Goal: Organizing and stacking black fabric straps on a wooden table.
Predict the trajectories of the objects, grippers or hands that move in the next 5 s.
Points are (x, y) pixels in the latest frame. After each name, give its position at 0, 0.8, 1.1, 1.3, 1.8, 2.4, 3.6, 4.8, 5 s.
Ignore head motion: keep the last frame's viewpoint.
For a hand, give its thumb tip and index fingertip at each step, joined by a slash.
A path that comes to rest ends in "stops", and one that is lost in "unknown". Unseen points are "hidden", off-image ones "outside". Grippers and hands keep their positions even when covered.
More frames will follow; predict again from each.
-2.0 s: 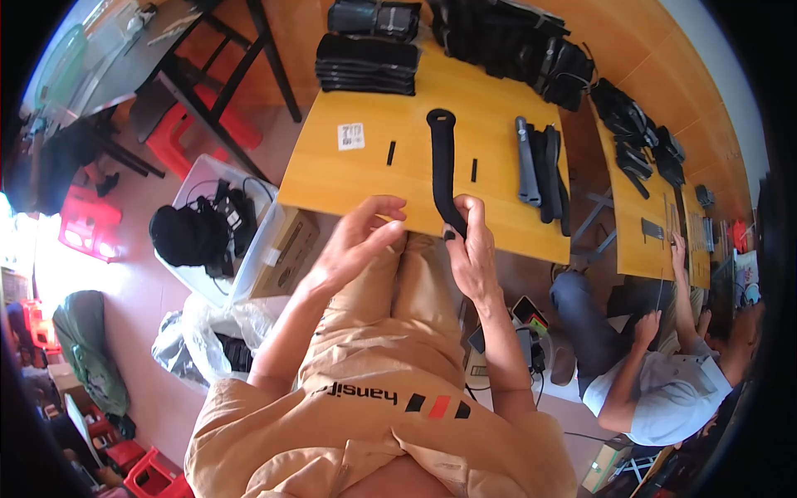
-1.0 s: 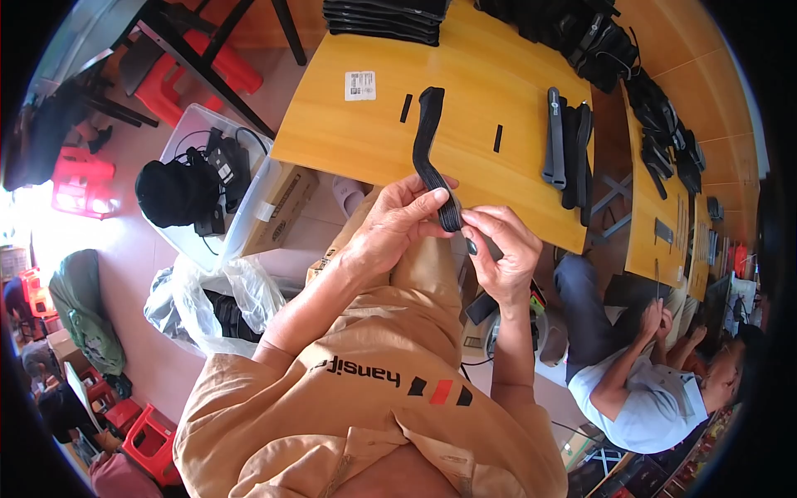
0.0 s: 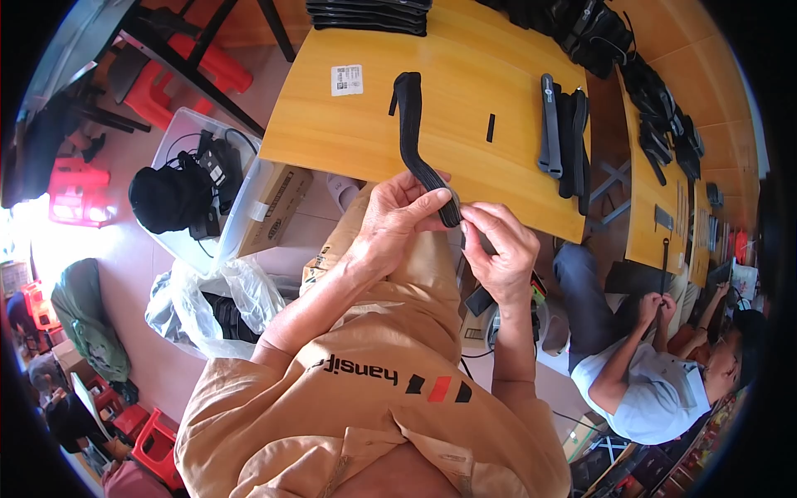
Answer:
stack of black fabric straps: (410, 149) (403, 148) (400, 147) (399, 148) (408, 146) (427, 144) (451, 213) (318, 98) (318, 98)
black fabric strap with white logo: hidden hidden hidden hidden hidden hidden (503, 210) (507, 199) (495, 224)
left hand: (439, 188)/(447, 176) (449, 199)/(448, 179) (452, 207)/(450, 183) (452, 206)/(449, 187) (457, 205)/(448, 201) (450, 220)/(428, 224) (400, 224)/(368, 247) (288, 142)/(313, 174) (284, 157)/(308, 189)
right hand: (467, 221)/(468, 207) (469, 216)/(470, 204) (464, 217)/(468, 204) (466, 215)/(469, 205) (473, 215)/(476, 208) (457, 221)/(461, 214) (547, 194)/(550, 216) (563, 226)/(570, 224) (548, 220)/(554, 214)

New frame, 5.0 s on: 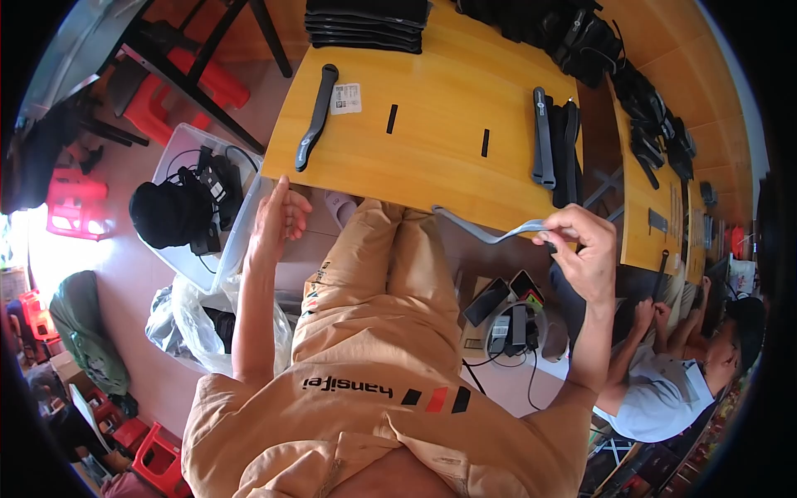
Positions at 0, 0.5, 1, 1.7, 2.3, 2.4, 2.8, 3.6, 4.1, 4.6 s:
black fabric strap with white logo: (491, 238) (456, 210) (438, 128) (436, 118) stops
left hand: (285, 176)/(309, 207) (440, 223)/(429, 223) (404, 115)/(398, 118) (401, 101)/(393, 100) (399, 101)/(390, 100) (400, 102)/(390, 101) (400, 104)/(390, 102) (383, 101)/(380, 94) (409, 115)/(402, 90) (419, 143)/(407, 102)
right hand: (541, 232)/(547, 226) (499, 206)/(496, 192) (498, 147)/(493, 138) (492, 134)/(488, 129) (492, 134)/(487, 129) (492, 134)/(488, 130) (490, 134)/(488, 131) (494, 135)/(491, 132) (479, 135)/(485, 119) (455, 153)/(474, 127)

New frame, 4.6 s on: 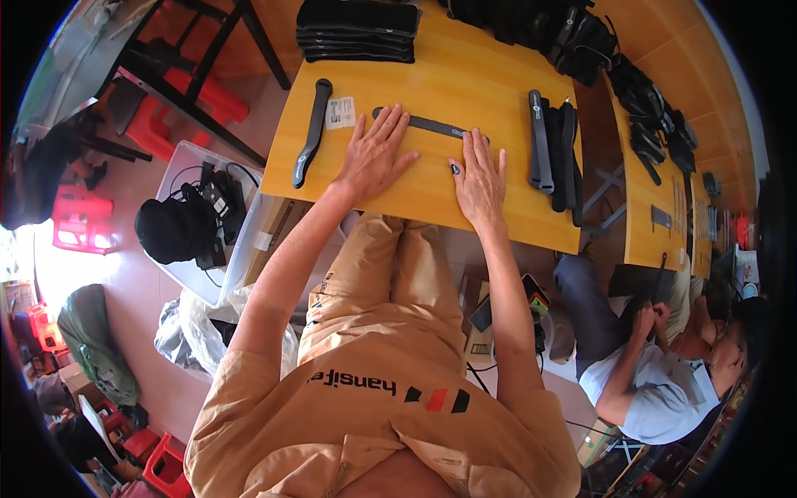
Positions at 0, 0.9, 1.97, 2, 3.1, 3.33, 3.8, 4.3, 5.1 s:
stack of black fabric straps: (314, 132) (316, 116) (365, 185) (361, 185) (327, 196) (325, 196) (323, 190) (321, 200) (317, 217)
left hand: (416, 153)/(403, 112) (318, 150)/(292, 141) (350, 242)/(382, 246) (352, 246)/(381, 246) (375, 221)/(380, 223) (376, 221)/(381, 222) (376, 220)/(377, 233) (353, 234)/(342, 251) (328, 253)/(334, 279)
right hand: (453, 161)/(471, 134) (511, 188)/(505, 174) (370, 177)/(345, 173) (366, 177)/(342, 174) (396, 237)/(392, 231) (394, 235)/(393, 228) (392, 233)/(389, 229) (363, 235)/(360, 231) (340, 257)/(353, 258)

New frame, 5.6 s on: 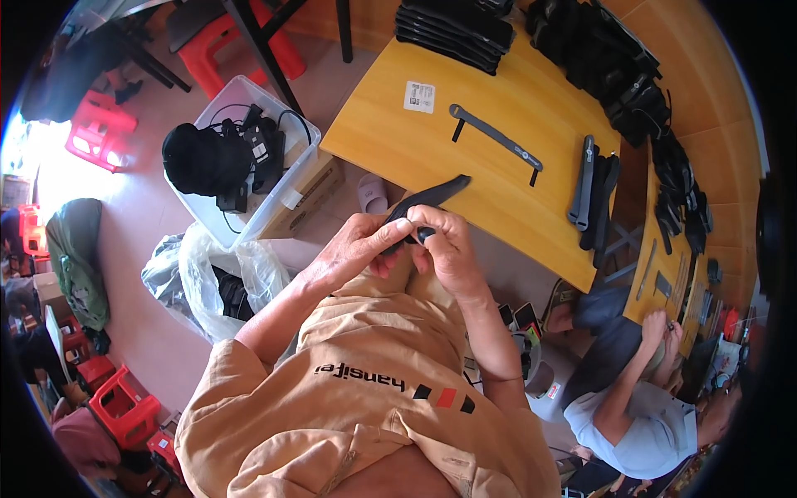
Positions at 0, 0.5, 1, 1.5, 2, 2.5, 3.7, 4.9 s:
stack of black fabric straps: (411, 203) (396, 245) (270, 204) (387, 103) stops
black fabric strap with white logo: hidden (446, 243) (604, 245) (530, 220) (525, 255) (513, 206) (501, 130) (507, 112)
left hand: (401, 215)/(396, 255) (357, 247)/(332, 279) (220, 216)/(207, 254) (370, 120)/(375, 156) (360, 125)/(344, 160) (506, 212)/(498, 207) (483, 114)/(473, 118) (524, 101)/(505, 107)
right hand: (420, 226)/(420, 244) (505, 228)/(502, 245) (642, 243)/(629, 256) (565, 266)/(570, 260) (560, 265)/(564, 251) (545, 217)/(547, 207) (528, 152)/(539, 140) (497, 119)/(517, 117)

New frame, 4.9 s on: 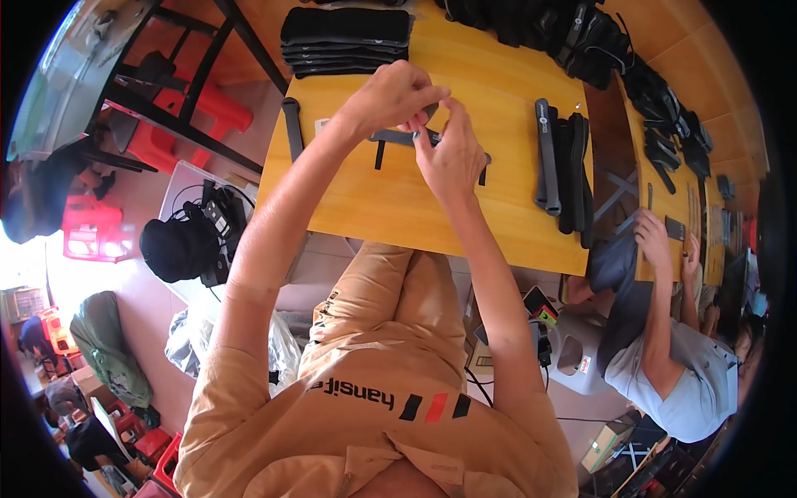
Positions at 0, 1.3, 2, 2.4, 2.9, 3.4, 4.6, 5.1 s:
black fabric strap with white logo: (427, 115) (627, 177) (607, 139) (624, 138) (681, 134) (470, 246) (432, 186) (425, 161)
left hand: (439, 96)/(422, 111) (434, 182)/(413, 130) (586, 243)/(601, 207) (592, 237)/(584, 205) (584, 231)/(587, 192) (439, 255)/(450, 231) (387, 178)/(384, 174) (375, 151)/(369, 144)
right hand: (420, 125)/(443, 114) (653, 193)/(646, 190) (628, 120)/(620, 134) (652, 117)/(641, 129) (687, 142)/(681, 122) (455, 263)/(456, 245) (501, 197)/(498, 196) (493, 176)/(493, 171)

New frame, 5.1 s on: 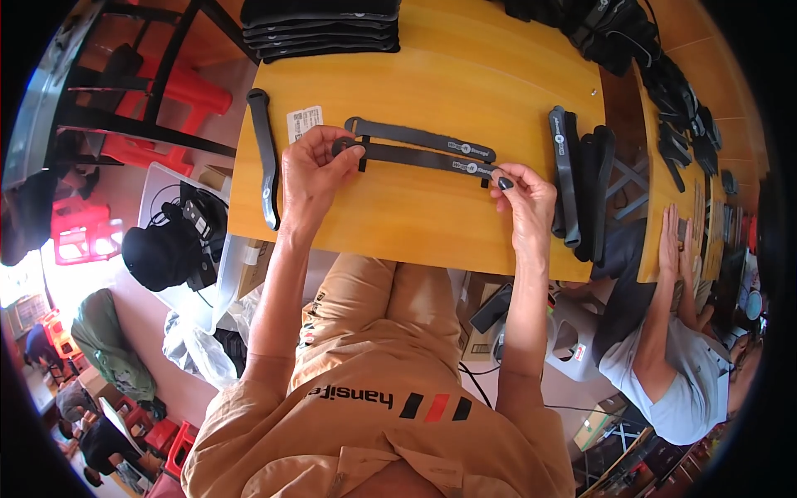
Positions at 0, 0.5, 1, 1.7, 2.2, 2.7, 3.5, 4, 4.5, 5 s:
black fabric strap with white logo: (417, 157) (419, 147) (418, 146) (419, 148) (418, 146) (418, 147) (417, 146) (420, 144) (422, 138) (426, 141)
left hand: (358, 148)/(351, 139) (354, 137)/(352, 131) (353, 133)/(350, 129) (353, 133)/(349, 130) (352, 132)/(348, 129) (352, 133)/(348, 130) (353, 133)/(349, 129) (357, 131)/(350, 127) (355, 125)/(343, 116) (376, 140)/(367, 109)
right hand: (496, 173)/(496, 167) (489, 162)/(492, 161) (491, 163)/(493, 166) (490, 161)/(492, 166) (489, 160)/(492, 166) (489, 161)/(493, 166) (489, 161)/(492, 166) (491, 159)/(493, 165) (495, 151)/(499, 156) (502, 162)/(502, 147)

